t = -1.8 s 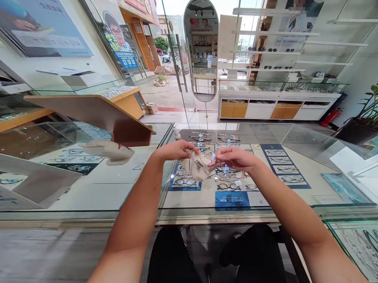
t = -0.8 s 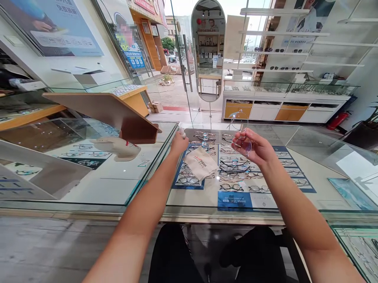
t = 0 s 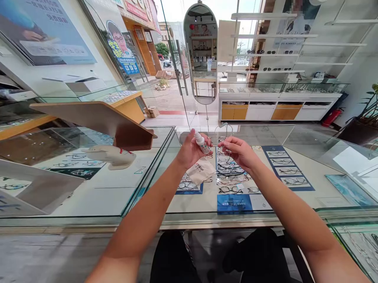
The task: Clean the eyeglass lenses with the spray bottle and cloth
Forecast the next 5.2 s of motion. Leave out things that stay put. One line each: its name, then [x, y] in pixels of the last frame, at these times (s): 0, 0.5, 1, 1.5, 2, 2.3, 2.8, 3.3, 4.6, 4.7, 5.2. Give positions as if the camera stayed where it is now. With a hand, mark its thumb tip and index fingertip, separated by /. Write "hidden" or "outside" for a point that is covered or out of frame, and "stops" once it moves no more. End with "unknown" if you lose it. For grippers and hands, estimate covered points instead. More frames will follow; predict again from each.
beige cleaning cloth: [201, 170] [201, 170] [201, 170] [201, 170] [201, 170] [201, 170] [201, 175] [200, 174] [219, 157] [222, 157] [227, 156]
small white spray bottle: [201, 142] [202, 143] [207, 146] [180, 134] [179, 137] [180, 140] stops
round thin-rimmed metal eyeglasses: [221, 143] [215, 144] [222, 142] [227, 140] [229, 140] [230, 139] [230, 138] [230, 138] stops
left hand: [196, 126]/[204, 143] [207, 135]/[208, 144] [215, 142]/[212, 149] [186, 136]/[183, 135] [185, 140]/[180, 137] [205, 150]/[208, 151] [208, 168]/[214, 168] [208, 167]/[206, 168] [215, 140]/[208, 146] [218, 142]/[210, 147] [221, 145]/[220, 151]
right hand: [222, 143]/[225, 146] [216, 147]/[219, 150] [224, 139]/[225, 142] [230, 136]/[229, 138] [231, 135]/[230, 136] [232, 134]/[231, 136] [232, 134]/[231, 136] [232, 134]/[231, 136] [227, 136]/[226, 139] stops

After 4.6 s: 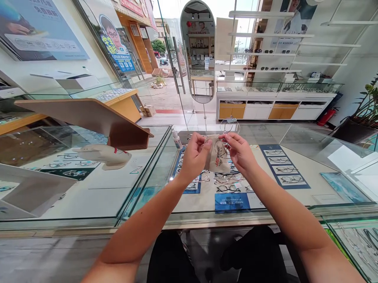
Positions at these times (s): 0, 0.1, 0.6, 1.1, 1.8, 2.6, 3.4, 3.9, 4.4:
beige cleaning cloth: hidden hidden [226, 154] [221, 161] [222, 155] [222, 158] [230, 158] [215, 148] [208, 149]
round thin-rimmed metal eyeglasses: [223, 136] [225, 136] [225, 137] [223, 142] [219, 140] [219, 141] [220, 142] [216, 145] [212, 146]
left hand: [213, 139]/[205, 145] [215, 141]/[208, 147] [218, 144]/[218, 151] [224, 151]/[223, 155] [224, 149]/[222, 151] [227, 155]/[224, 152] [219, 145]/[220, 154] [202, 132]/[209, 136] [205, 134]/[211, 140]
right hand: [225, 135]/[224, 138] [225, 135]/[224, 138] [224, 135]/[225, 138] [223, 138]/[224, 142] [220, 142]/[221, 145] [223, 139]/[224, 143] [222, 139]/[224, 143] [221, 140]/[223, 145] [214, 149]/[216, 151]

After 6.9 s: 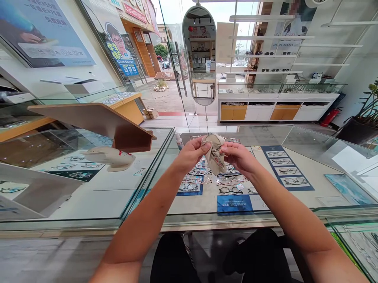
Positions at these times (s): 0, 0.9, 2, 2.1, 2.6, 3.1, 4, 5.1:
beige cleaning cloth: [214, 153] [213, 153] [212, 153] [212, 149] [198, 143] [212, 117] [159, 101] [170, 96]
round thin-rimmed metal eyeglasses: [217, 148] [215, 146] [216, 146] [220, 145] [238, 140] [257, 111] [218, 77] [225, 73]
left hand: [214, 144]/[215, 146] [216, 146]/[215, 143] [204, 134]/[209, 141] [201, 131]/[207, 135] [213, 136]/[207, 136] [251, 123]/[235, 77] [209, 104]/[169, 63] [211, 99]/[186, 63]
right hand: [219, 149]/[221, 152] [217, 149]/[219, 153] [217, 147]/[220, 152] [224, 141]/[226, 145] [245, 127]/[246, 132] [262, 106]/[267, 117] [250, 108]/[267, 69] [253, 101]/[269, 65]

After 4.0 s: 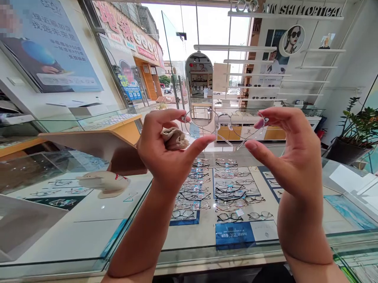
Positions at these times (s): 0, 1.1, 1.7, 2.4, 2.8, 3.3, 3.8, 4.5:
beige cleaning cloth: [175, 139] [181, 133] stops
left hand: [213, 140]/[184, 113] [213, 134]/[195, 109] [214, 133]/[194, 109] [215, 131]/[195, 112] [216, 130]/[196, 114] [212, 129]/[191, 109] [215, 128]/[194, 110] [214, 128]/[196, 112]
right hand: [245, 143]/[254, 117] [246, 136]/[256, 113] [243, 133]/[252, 114] [244, 131]/[253, 113] [246, 131]/[252, 113] [241, 132]/[247, 116] stops

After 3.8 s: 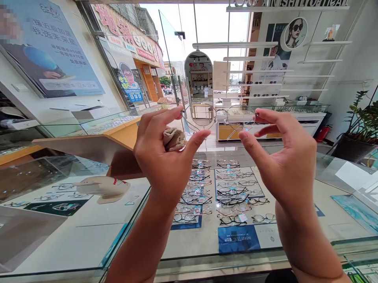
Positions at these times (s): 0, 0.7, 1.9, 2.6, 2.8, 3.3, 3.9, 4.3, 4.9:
beige cleaning cloth: [174, 139] [175, 139] [174, 138] [178, 141] [179, 142] [174, 143] [170, 140] [199, 165] [207, 184]
left hand: [212, 131]/[188, 111] [211, 130]/[190, 113] [207, 125]/[182, 103] [211, 133]/[181, 107] [211, 132]/[182, 108] [213, 132]/[182, 108] [207, 129]/[179, 110] [207, 122]/[204, 118] [222, 127]/[225, 140]
right hand: [243, 133]/[251, 114] [242, 134]/[250, 114] [248, 134]/[249, 108] [269, 117]/[262, 112] [267, 117]/[262, 111] [266, 118]/[259, 111] [270, 116]/[258, 113] [234, 133]/[234, 126] [225, 142]/[226, 140]

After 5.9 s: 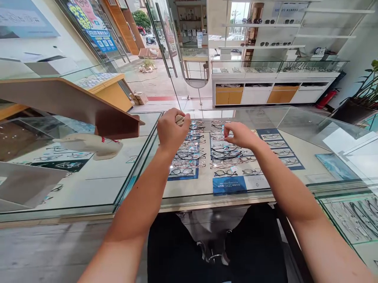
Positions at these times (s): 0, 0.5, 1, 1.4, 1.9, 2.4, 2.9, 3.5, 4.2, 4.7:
beige cleaning cloth: [179, 119] [184, 122] [185, 122] [186, 123] [194, 124] [192, 124] [191, 124] [201, 135] [197, 132] [175, 118]
pink-framed eyeglasses: hidden hidden hidden [224, 131] [214, 119] [208, 120] [202, 117] [212, 124] [223, 128] [222, 126]
left hand: [187, 115]/[185, 119] [192, 117]/[190, 122] [192, 118]/[190, 122] [193, 118]/[191, 122] [204, 122]/[202, 126] [202, 119]/[203, 122] [200, 118]/[201, 121] [205, 127]/[208, 128] [207, 125]/[209, 123] [191, 106]/[191, 108]
right hand: [227, 139]/[226, 138] [228, 143]/[226, 144] [226, 135]/[224, 138] [224, 136]/[225, 143] [224, 124]/[216, 122] [226, 124]/[220, 126] [226, 140]/[226, 142] [219, 123]/[217, 132] [222, 124]/[225, 128] [224, 124]/[228, 129]

